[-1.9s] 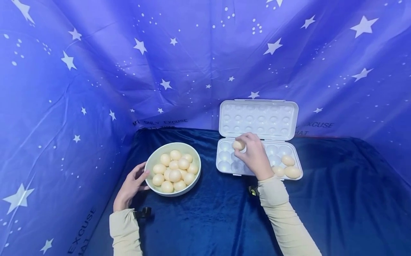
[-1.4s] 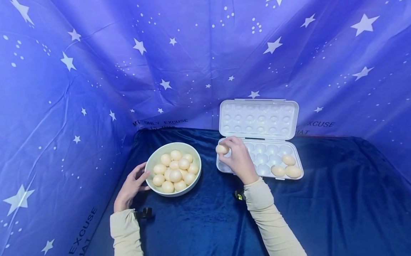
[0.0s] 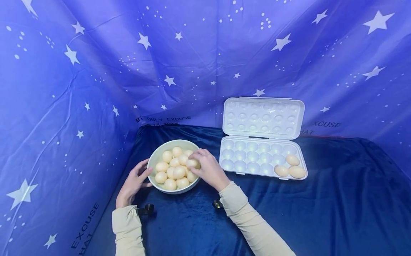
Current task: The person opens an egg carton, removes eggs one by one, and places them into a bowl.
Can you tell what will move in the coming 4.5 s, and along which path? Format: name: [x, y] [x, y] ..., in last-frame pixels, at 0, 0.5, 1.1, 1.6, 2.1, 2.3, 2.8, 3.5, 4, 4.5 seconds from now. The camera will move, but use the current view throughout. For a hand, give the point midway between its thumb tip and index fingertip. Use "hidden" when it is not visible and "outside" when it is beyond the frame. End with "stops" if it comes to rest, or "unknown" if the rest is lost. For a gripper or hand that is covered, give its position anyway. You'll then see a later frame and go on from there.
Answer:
right hand: [193, 164] [193, 164] [197, 162] [214, 160] [232, 158] [239, 158] [259, 158] [278, 163] [286, 169] [285, 171]

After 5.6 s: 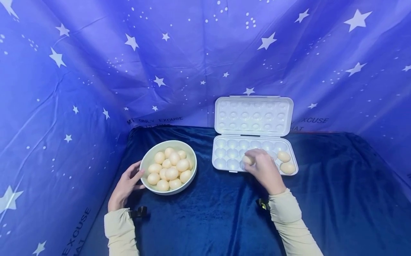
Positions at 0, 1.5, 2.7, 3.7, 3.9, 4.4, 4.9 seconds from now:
beige egg: [248, 160] [185, 172] [179, 174] stops
right hand: [251, 160] [186, 171] [181, 174] [209, 166] [219, 164] [238, 158] [251, 154]

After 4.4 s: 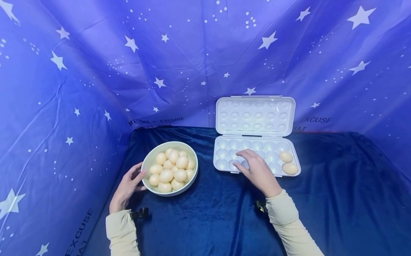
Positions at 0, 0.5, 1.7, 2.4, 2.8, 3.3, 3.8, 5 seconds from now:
beige egg: [286, 157] [286, 157] hidden [283, 155] [284, 154] [277, 151] [259, 149] [214, 157]
right hand: [239, 159] [253, 155] [282, 153] [287, 154] [288, 153] [280, 150] [262, 148] [216, 156]

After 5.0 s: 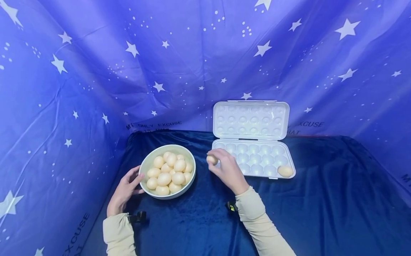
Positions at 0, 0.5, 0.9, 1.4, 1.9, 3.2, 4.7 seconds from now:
beige egg: [212, 160] [194, 166] [188, 167] [182, 168] stops
right hand: [214, 159] [195, 164] [188, 166] [183, 168] [181, 169] [228, 164] [286, 168]

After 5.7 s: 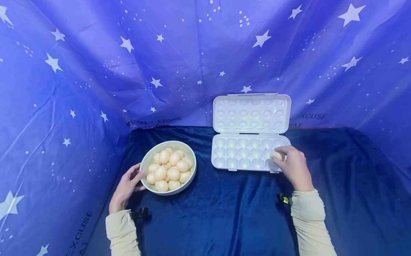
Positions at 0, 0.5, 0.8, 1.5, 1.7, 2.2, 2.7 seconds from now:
beige egg: [277, 156] [244, 152] [223, 155] [190, 169] [185, 172] [182, 173] [179, 177]
right hand: [280, 155] [246, 150] [224, 153] [190, 169] [186, 172] [183, 173] [178, 178]

